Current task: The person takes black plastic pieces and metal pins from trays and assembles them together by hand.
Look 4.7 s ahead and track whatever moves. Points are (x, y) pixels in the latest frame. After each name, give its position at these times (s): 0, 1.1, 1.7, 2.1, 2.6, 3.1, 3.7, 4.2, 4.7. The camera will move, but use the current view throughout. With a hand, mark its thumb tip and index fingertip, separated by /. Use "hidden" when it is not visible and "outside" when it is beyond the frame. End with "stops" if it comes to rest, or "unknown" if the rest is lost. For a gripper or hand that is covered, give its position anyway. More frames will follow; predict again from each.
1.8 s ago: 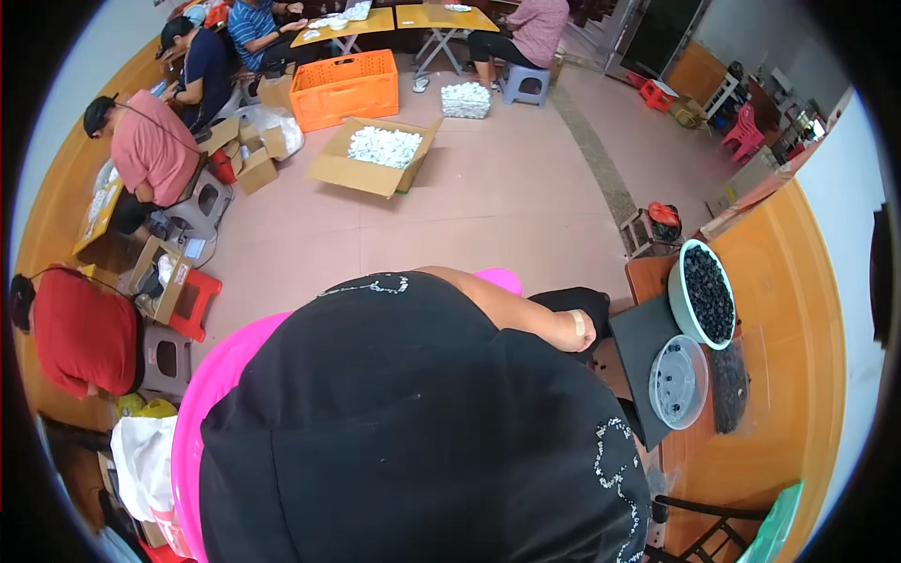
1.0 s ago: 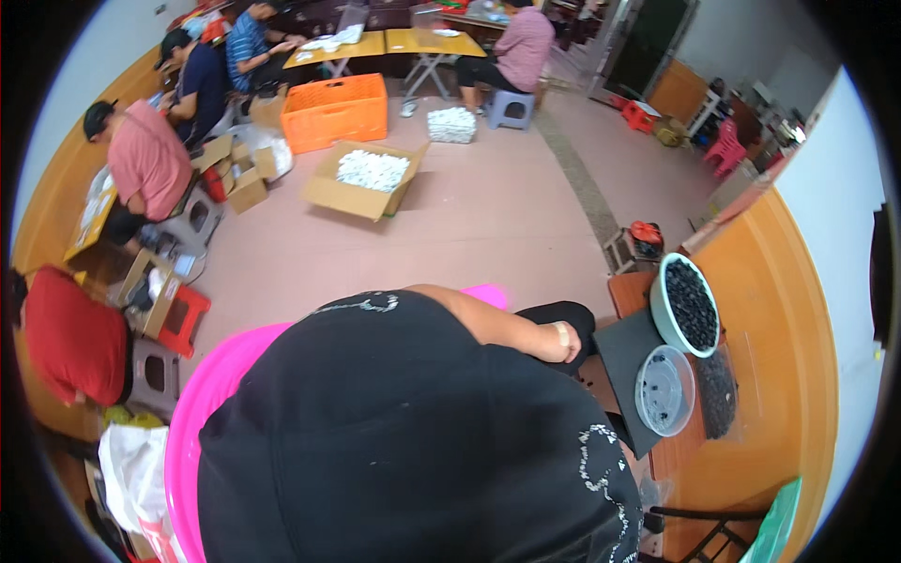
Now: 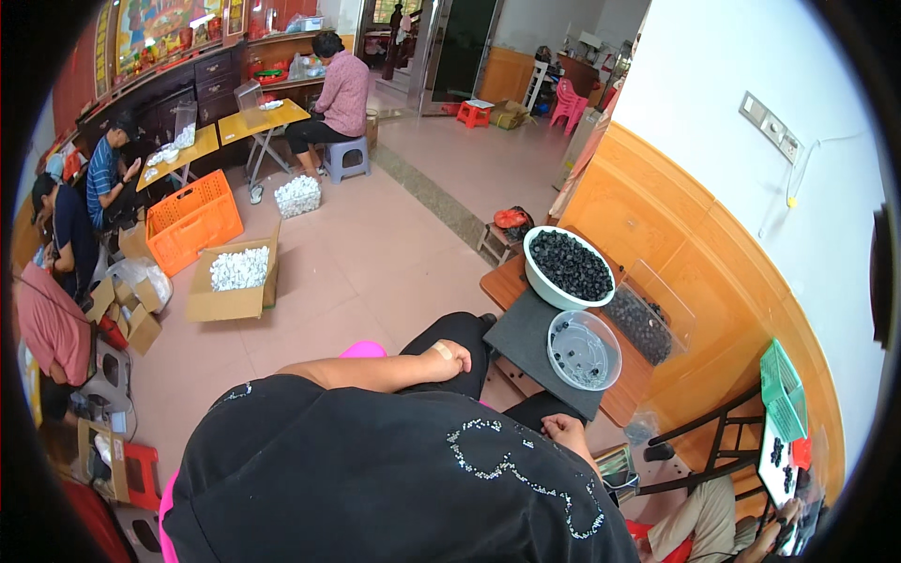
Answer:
right hand: (549, 418)/(546, 419) (568, 406)/(564, 407) (565, 409)/(562, 410) stops

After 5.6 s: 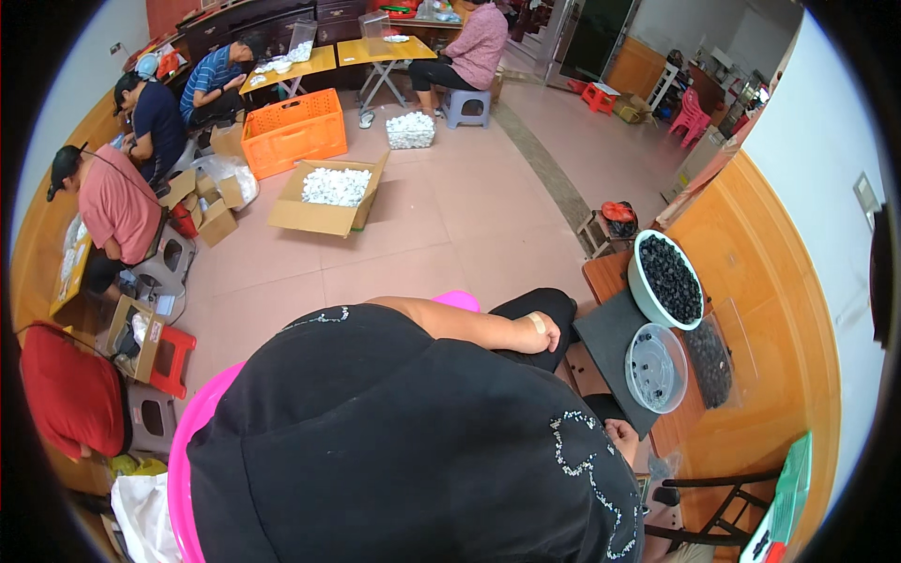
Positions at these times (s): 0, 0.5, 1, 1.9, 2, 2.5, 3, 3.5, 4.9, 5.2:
left hand: (547, 339)/(554, 347) (549, 339)/(554, 347) (551, 339)/(556, 347) (550, 339)/(555, 345) (550, 339)/(556, 345) (548, 335)/(553, 341) (520, 254)/(528, 241) (392, 234)/(372, 214) (367, 240)/(370, 223) (333, 232)/(331, 208)

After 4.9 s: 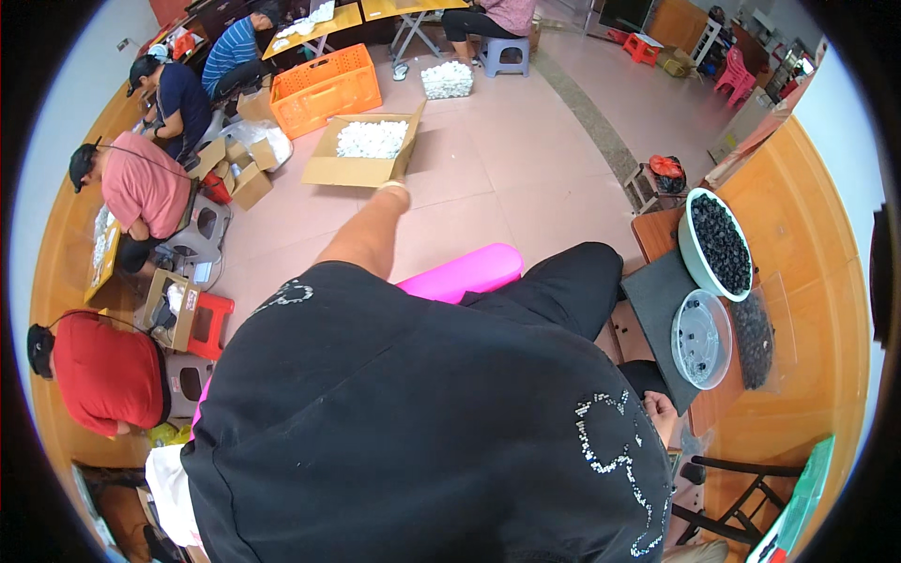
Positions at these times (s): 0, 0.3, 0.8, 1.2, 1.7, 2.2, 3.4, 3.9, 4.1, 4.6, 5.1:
black round plastic cap: hidden hidden hidden hidden hidden hidden (689, 304) (681, 346) (674, 345) (655, 340) (649, 345)
left hand: (403, 193)/(406, 175) (367, 186)/(363, 162) (372, 192)/(369, 164) (376, 193)/(371, 169) (385, 204)/(386, 202) (622, 229)/(632, 229) (643, 323)/(644, 332) (641, 319)/(642, 331) (657, 329)/(658, 341) (659, 333)/(658, 342) (655, 338)/(658, 343)
right hand: (653, 392)/(649, 390) (653, 392)/(649, 390) (653, 392)/(648, 390) (653, 392)/(650, 391) (654, 390)/(650, 389) (657, 401)/(658, 394) (691, 309)/(695, 303) (682, 352)/(686, 347) (654, 343)/(660, 339) (657, 346)/(661, 342) (650, 349)/(653, 346)

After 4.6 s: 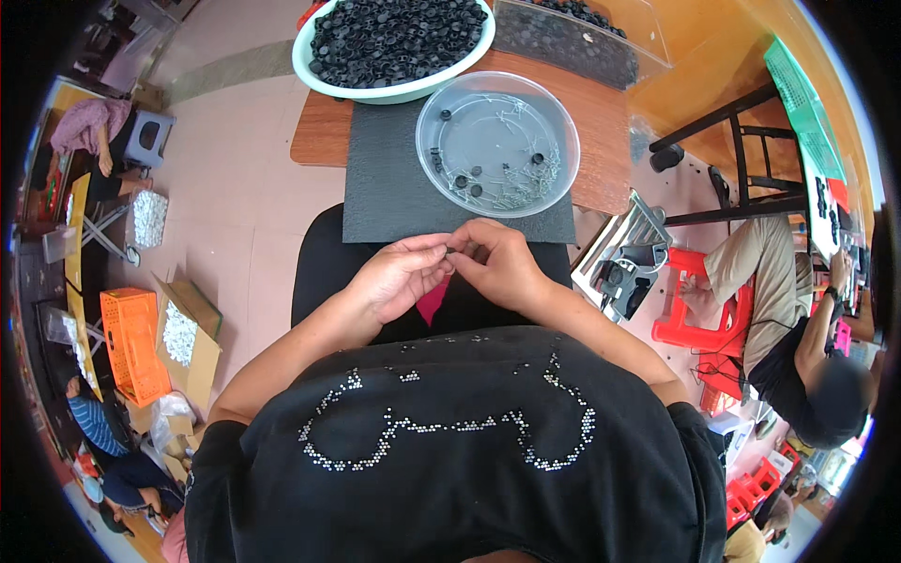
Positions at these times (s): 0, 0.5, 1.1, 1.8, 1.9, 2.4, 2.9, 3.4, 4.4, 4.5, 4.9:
black round plastic cap: (449, 251) (450, 260) (486, 213) (431, 253) (430, 255) (412, 249) (398, 256) (404, 259) (414, 255) stops
black round plastic cap: (448, 251) (450, 256) (452, 150) (475, 96) stops
left hand: (443, 241)/(459, 235) (445, 252)/(458, 242) (451, 187)/(448, 152) (428, 250)/(441, 246) (424, 249)/(436, 247) (400, 244)/(416, 240) (398, 257)/(409, 243) (408, 263)/(417, 247) (408, 247)/(420, 242) stops
right hand: (457, 254)/(457, 244) (458, 259)/(456, 253) (493, 218)/(488, 198) (481, 227)/(473, 214) (493, 209)/(487, 198) (497, 175)/(499, 176) (424, 253)/(424, 253) (427, 256)/(428, 255) stops

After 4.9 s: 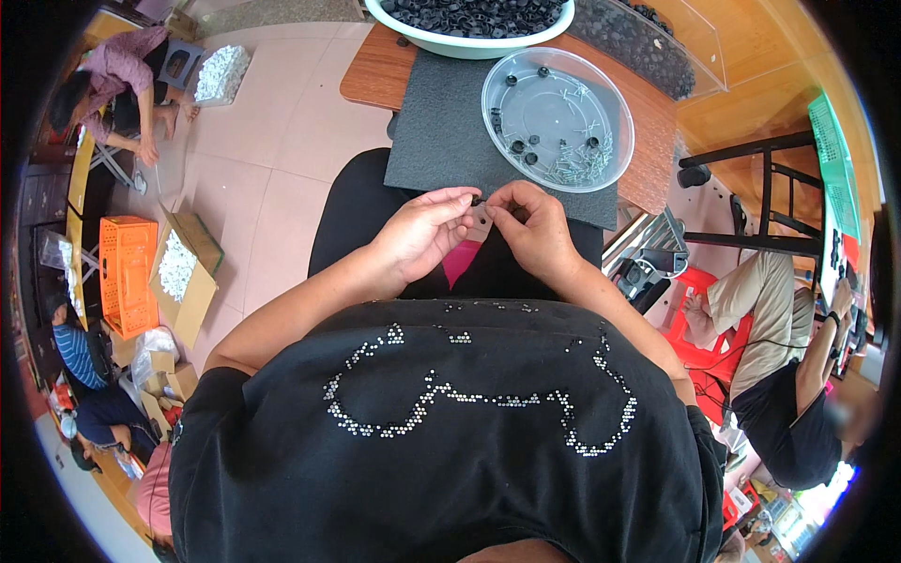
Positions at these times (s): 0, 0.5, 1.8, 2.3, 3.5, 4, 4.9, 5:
black round plastic cap: (476, 201) (477, 204) (470, 218) (462, 209) (433, 192) (412, 181) (422, 205) (419, 197)
black round plastic cap: (511, 80) (511, 80) (511, 80) (511, 80) (511, 80) (497, 95) (478, 173) (481, 174)
left hand: (468, 193)/(483, 192) (469, 195)/(482, 196) (464, 210)/(481, 210) (455, 205)/(470, 201) (428, 193)/(438, 182) (414, 180)/(428, 171) (413, 186)/(445, 164) (417, 188)/(444, 163)
right hand: (495, 206)/(498, 204) (495, 206)/(495, 204) (482, 214)/(485, 218) (516, 179)/(517, 172) (493, 127)/(493, 113) (482, 95)/(485, 85) (466, 187)/(468, 172) (466, 189)/(468, 173)

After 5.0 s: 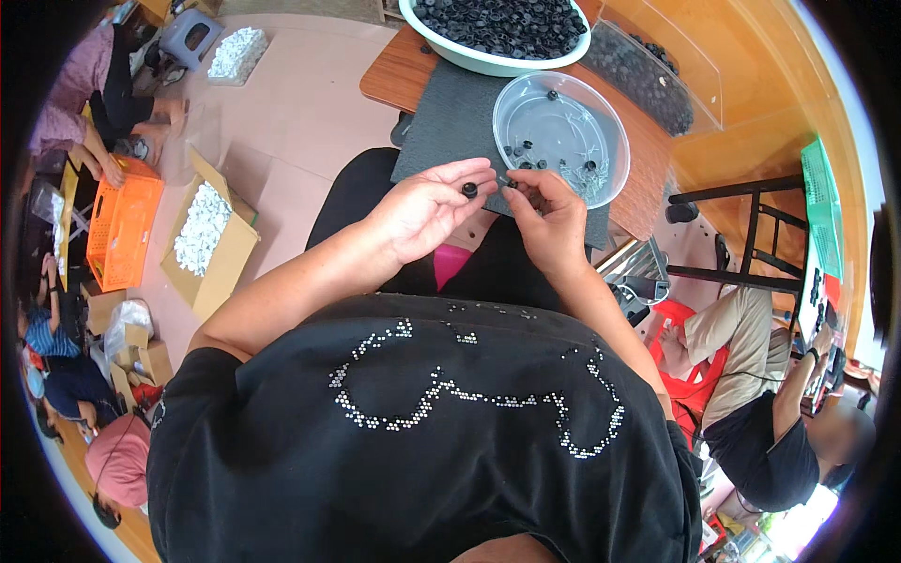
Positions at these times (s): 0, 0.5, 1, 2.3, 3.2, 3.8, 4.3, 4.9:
black round plastic cap: (469, 190) (486, 190) (489, 186) (503, 191) (505, 193) (508, 202) (512, 197) (505, 201)
black round plastic cap: (510, 183) (493, 194) (502, 192) (497, 186) (500, 187) (500, 196) (503, 191) (489, 196)
left hand: (471, 181)/(494, 165) (490, 190)/(502, 166) (479, 177)/(498, 170) (500, 196)/(514, 175) (507, 197)/(528, 181) (499, 206)/(523, 184) (505, 204)/(525, 181) (503, 203)/(524, 190)
right hand: (512, 189)/(516, 176) (503, 203)/(505, 187) (511, 202)/(517, 190) (509, 203)/(518, 183) (512, 203)/(511, 174) (509, 212)/(509, 180) (516, 208)/(516, 169) (506, 210)/(508, 177)

